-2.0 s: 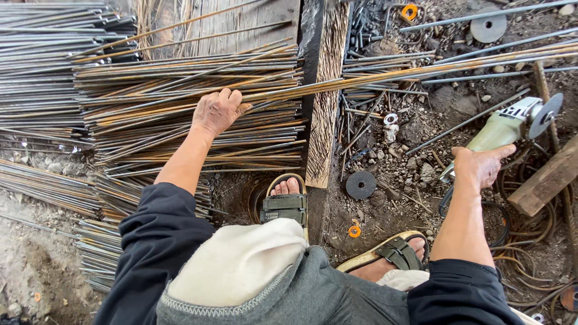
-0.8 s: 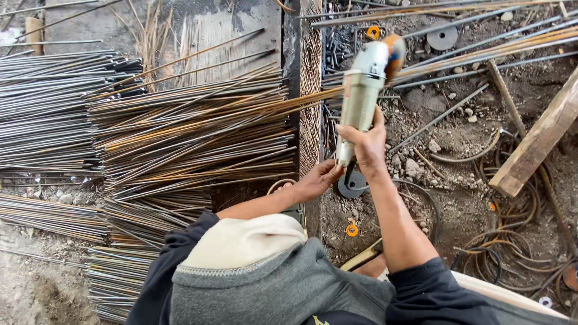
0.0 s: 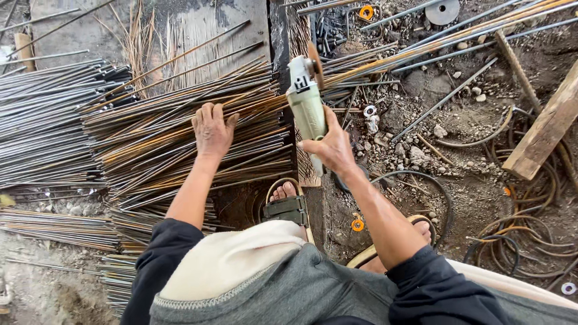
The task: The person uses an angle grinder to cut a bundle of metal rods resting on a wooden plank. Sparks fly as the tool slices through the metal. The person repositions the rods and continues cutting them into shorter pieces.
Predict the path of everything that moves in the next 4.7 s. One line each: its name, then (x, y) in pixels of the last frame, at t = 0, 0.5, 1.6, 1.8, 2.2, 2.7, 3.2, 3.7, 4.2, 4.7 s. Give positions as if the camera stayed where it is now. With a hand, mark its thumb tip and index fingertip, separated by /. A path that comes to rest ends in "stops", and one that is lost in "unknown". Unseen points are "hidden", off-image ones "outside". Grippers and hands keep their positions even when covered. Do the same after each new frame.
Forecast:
left hand: (241, 118)/(223, 110) (245, 130)/(224, 120) (243, 128)/(224, 121) (243, 126)/(225, 121) (230, 130)/(226, 132) (230, 122)/(211, 115) (238, 122)/(221, 127) stops

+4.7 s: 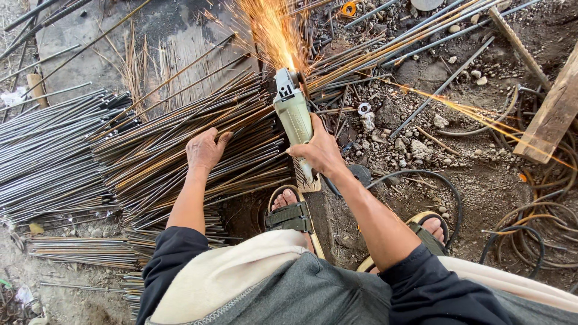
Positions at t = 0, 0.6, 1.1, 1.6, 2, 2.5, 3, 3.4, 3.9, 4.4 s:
right hand: (288, 153)/(307, 114) (289, 153)/(308, 114) (287, 150)/(307, 112) (284, 149)/(305, 110) (288, 155)/(307, 115) (286, 152)/(306, 113) (286, 148)/(306, 108) (286, 154)/(306, 113) (285, 154)/(305, 114) (279, 145)/(301, 107)

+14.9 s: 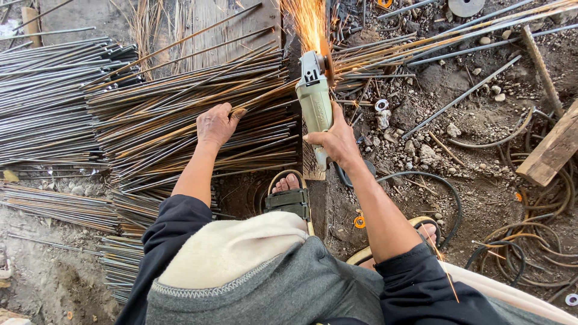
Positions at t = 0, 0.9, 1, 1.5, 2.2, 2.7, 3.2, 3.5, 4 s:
pale green angle grinder: (314, 100) (315, 99) (315, 99) (315, 100) (341, 95) (364, 78) (363, 78) (362, 75) (386, 82)
bundle of long rusty metal rods: (350, 67) (351, 66) (352, 66) (351, 67) (461, 37) stops
bunch of short rusty rod pieces: hidden hidden hidden hidden (215, 120) (189, 134) (191, 126) (191, 126) hidden
left hand: (244, 112)/(228, 116) (244, 112)/(228, 117) (243, 112)/(228, 117) (243, 112)/(228, 118) (227, 120)/(212, 125) (222, 132)/(204, 127) (217, 101)/(207, 96) (332, 160)/(323, 146) (344, 158)/(341, 161)
right hand: (302, 137)/(328, 99) (302, 136)/(328, 98) (302, 136)/(328, 99) (302, 136)/(328, 100) (321, 133)/(352, 99) (337, 111)/(366, 85) (341, 112)/(367, 86) (335, 104)/(362, 82) (353, 110)/(393, 86)

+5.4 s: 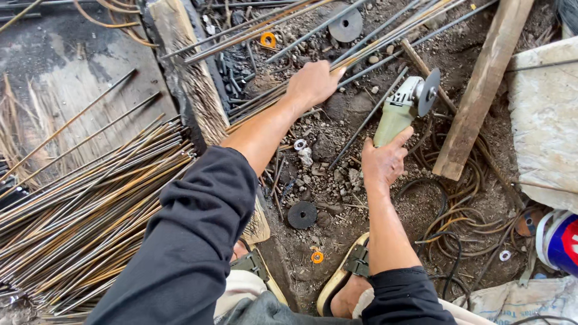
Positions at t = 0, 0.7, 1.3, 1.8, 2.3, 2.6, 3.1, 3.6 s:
pale green angle grinder: (402, 110) (400, 115) (393, 120) (394, 117) (388, 124) (388, 132) (386, 132) (393, 121)
bundle of long rusty metal rods: (352, 61) (282, 96) (244, 142) (244, 142) (244, 142) (223, 151) (221, 150) (249, 132)
single short metal rod: hidden hidden hidden (118, 196) (140, 201) (143, 208) (141, 211) (147, 207)
left hand: (337, 71)/(329, 80) (183, 165)/(171, 171) (106, 223)/(102, 229) (121, 202)/(116, 206) (140, 193)/(146, 197) (146, 202)/(149, 198) (148, 202)/(148, 205) (166, 202)/(155, 202)
right hand: (373, 141)/(413, 130) (373, 139)/(418, 130) (376, 139)/(417, 130) (376, 136)/(417, 127) (374, 133)/(409, 127) (375, 136)/(394, 137) (371, 139)/(398, 131) (366, 146)/(413, 132)

